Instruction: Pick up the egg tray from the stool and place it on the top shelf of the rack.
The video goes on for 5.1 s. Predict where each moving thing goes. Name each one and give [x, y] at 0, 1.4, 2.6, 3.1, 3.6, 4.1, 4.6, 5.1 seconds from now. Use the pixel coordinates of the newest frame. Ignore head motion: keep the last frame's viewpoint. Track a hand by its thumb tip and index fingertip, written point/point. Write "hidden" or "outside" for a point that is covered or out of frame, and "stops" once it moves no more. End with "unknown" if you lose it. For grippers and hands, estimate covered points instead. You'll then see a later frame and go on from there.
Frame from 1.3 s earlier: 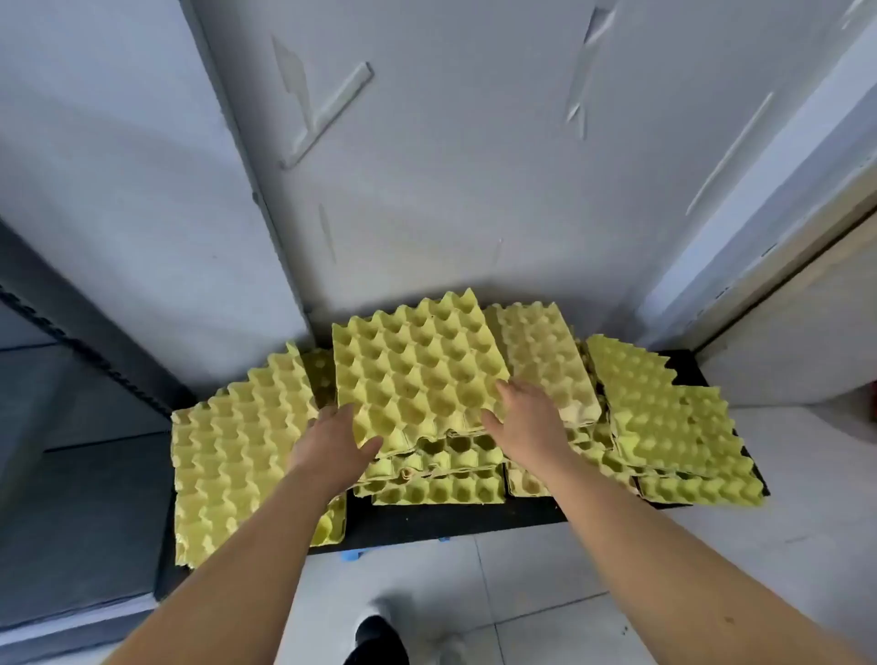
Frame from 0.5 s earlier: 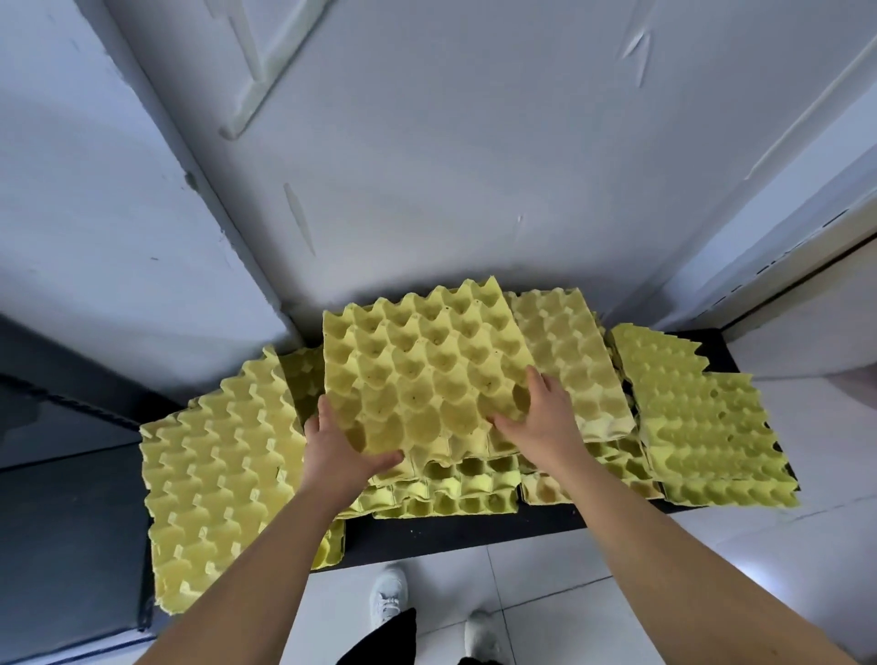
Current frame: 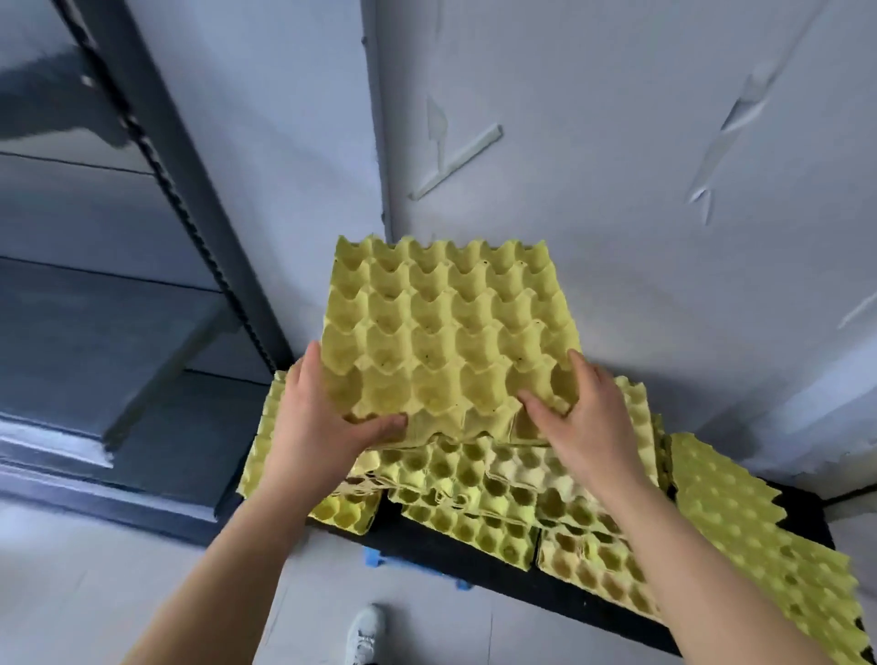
yellow egg tray: [447, 336] outside outside outside stops
left hand: [409, 420]/[347, 346] outside outside outside outside outside/[13, 433] [349, 429]/[370, 404] [509, 445]/[498, 407]
right hand: [518, 390]/[569, 343] outside outside outside outside outside/[48, 525] [409, 494]/[458, 483] [604, 480]/[638, 468]

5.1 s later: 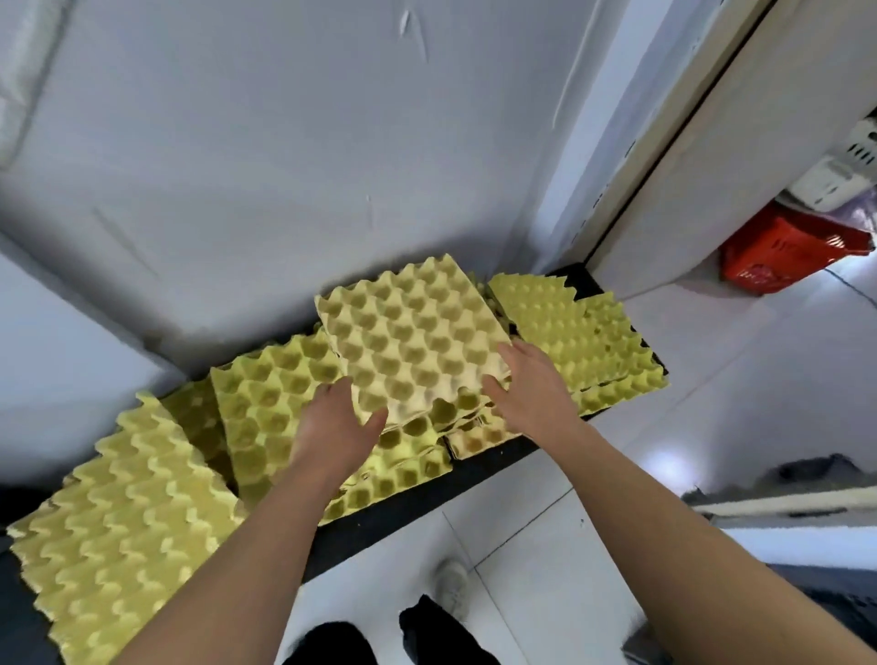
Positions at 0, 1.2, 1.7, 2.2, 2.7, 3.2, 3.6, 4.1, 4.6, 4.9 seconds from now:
pale yellow egg tray: [414, 336] [399, 303] [202, 344] hidden hidden hidden hidden hidden hidden hidden
left hand: [384, 405]/[347, 373] [411, 383]/[314, 348] [273, 527]/outside unknown
right hand: [483, 372]/[499, 340] [456, 340]/[475, 293] [360, 369]/[368, 241] unknown

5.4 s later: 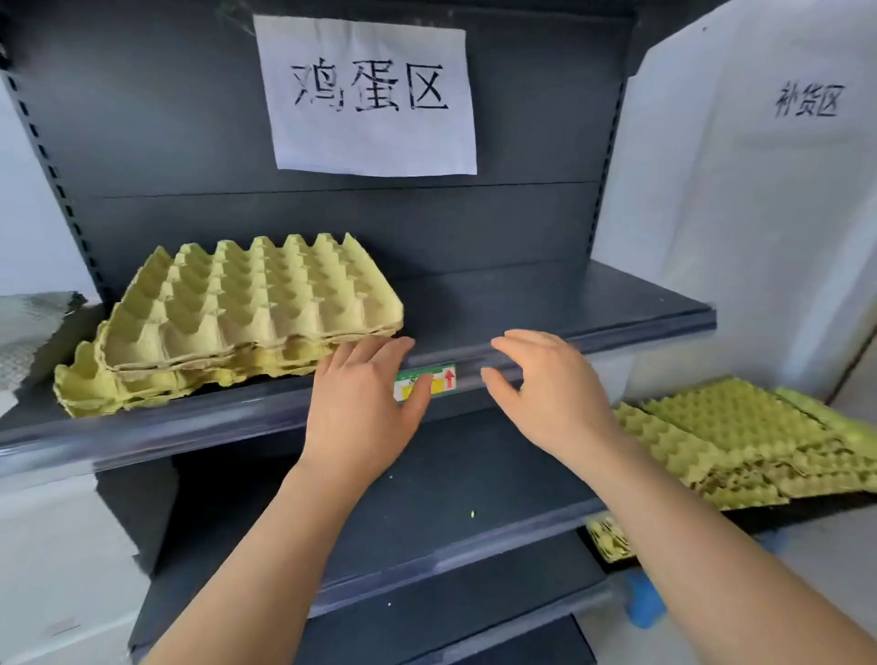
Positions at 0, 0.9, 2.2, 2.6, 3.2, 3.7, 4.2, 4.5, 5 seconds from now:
light yellow egg tray: [669, 453] [669, 453] [650, 447] [646, 450] [689, 399] [788, 336] [834, 265] [779, 270] [535, 252]
left hand: [423, 378]/[407, 351] [802, 441]/[774, 421] [671, 479]/[624, 485] [665, 479]/[629, 494] [717, 433]/[655, 432] [817, 381]/[748, 362] [862, 332]/[800, 300] [823, 339]/[722, 325] [543, 323]/[414, 330]
right hand: [487, 366]/[494, 343] outside [690, 443]/[680, 426] [684, 452]/[677, 430] [722, 408]/[713, 385] [812, 356]/[789, 330] [839, 291]/[811, 255] [794, 287]/[757, 242] [589, 266]/[562, 214]

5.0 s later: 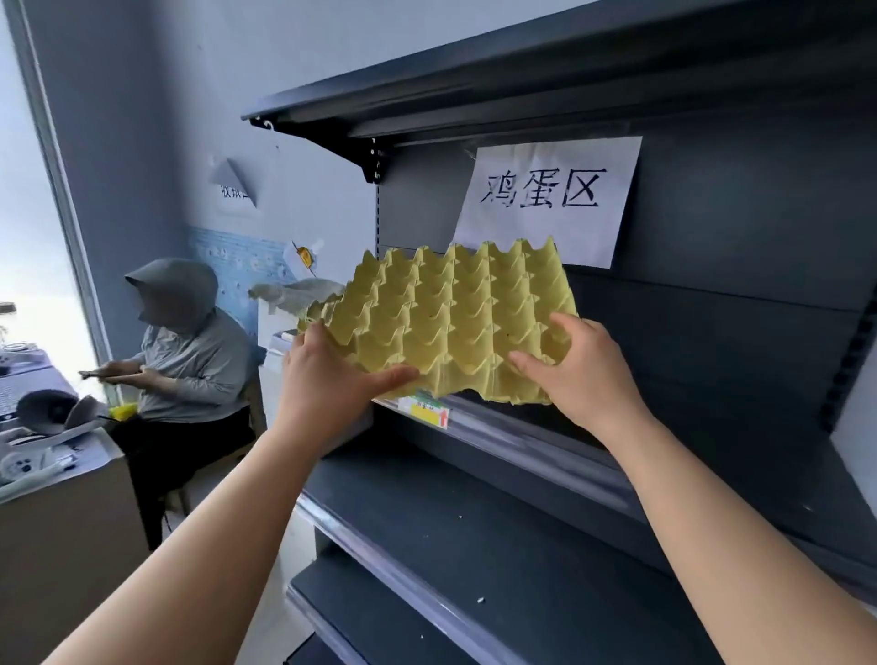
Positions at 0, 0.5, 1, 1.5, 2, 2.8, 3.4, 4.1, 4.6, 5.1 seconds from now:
light yellow egg tray: [452, 318] [387, 275] [377, 284] [377, 290] [376, 299] stops
left hand: [417, 368]/[342, 333] [351, 298]/[312, 278] [340, 292]/[322, 281] [336, 294]/[323, 289] [358, 309]/[367, 293] outside outside outside outside outside
right hand: [508, 351]/[551, 306] [412, 294]/[451, 269] [385, 295]/[433, 283] [384, 298]/[431, 288] [391, 312]/[420, 294] outside outside outside outside outside

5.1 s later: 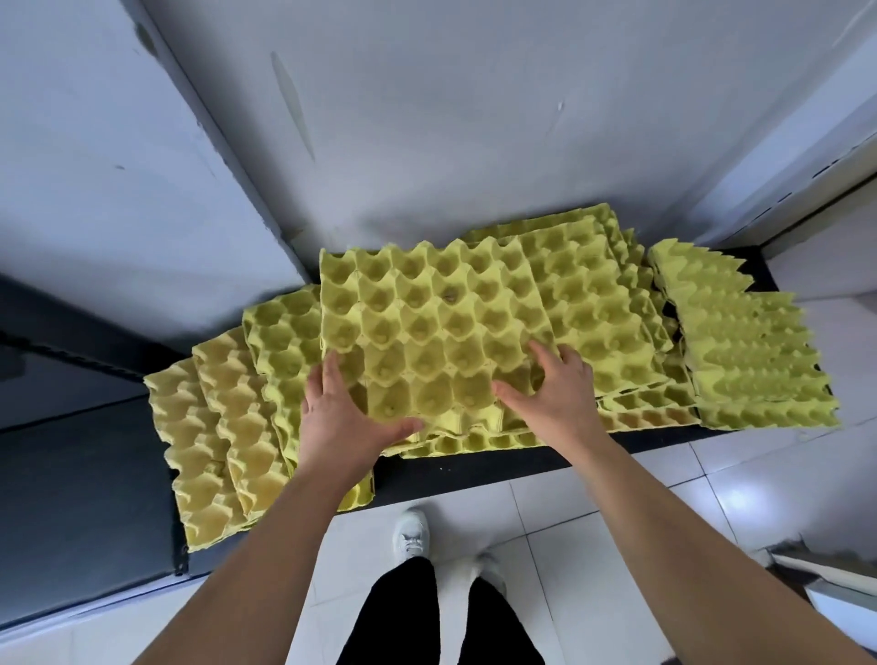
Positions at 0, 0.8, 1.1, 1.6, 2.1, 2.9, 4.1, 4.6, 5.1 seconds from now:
yellow egg tray: [433, 336] outside hidden hidden hidden hidden hidden hidden hidden

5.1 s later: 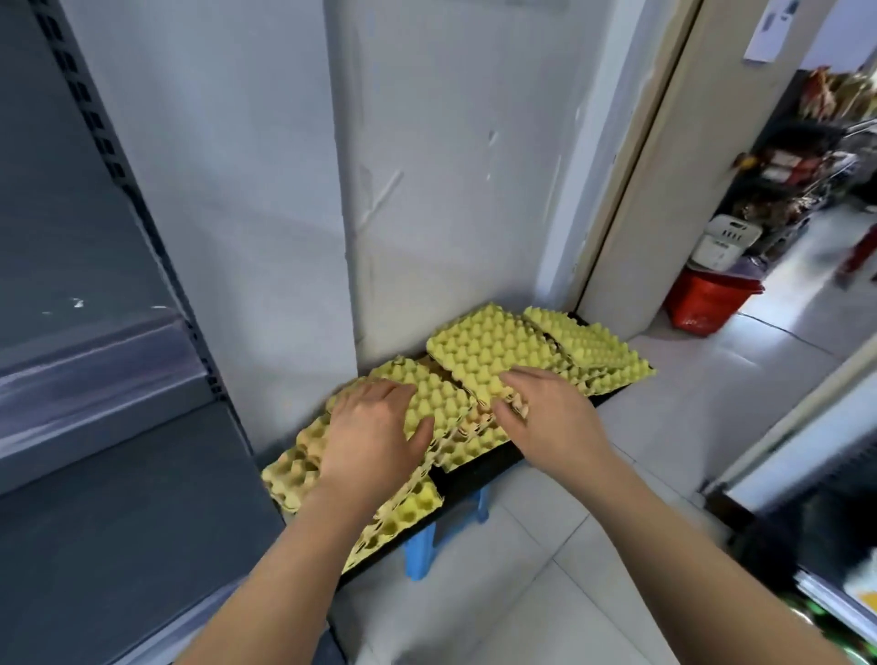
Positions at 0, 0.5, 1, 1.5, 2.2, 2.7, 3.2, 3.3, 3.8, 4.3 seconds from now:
yellow egg tray: [491, 350] [491, 350] [491, 350] [493, 347] [491, 341] [490, 301] [468, 247] [459, 229] [146, 118] hidden
left hand: [426, 428]/[410, 405] [501, 344]/[489, 333] [513, 365]/[483, 355] [503, 380]/[462, 380] [500, 358]/[461, 355] [502, 316]/[458, 318] [522, 273]/[465, 280] [535, 255]/[462, 262] unknown
right hand: [494, 400]/[502, 385] [550, 329]/[553, 318] [551, 329]/[550, 320] [531, 351]/[533, 339] [527, 348]/[533, 341] [536, 297]/[530, 294] [542, 247]/[517, 233] [536, 231]/[510, 216] [393, 171]/[352, 136] unknown

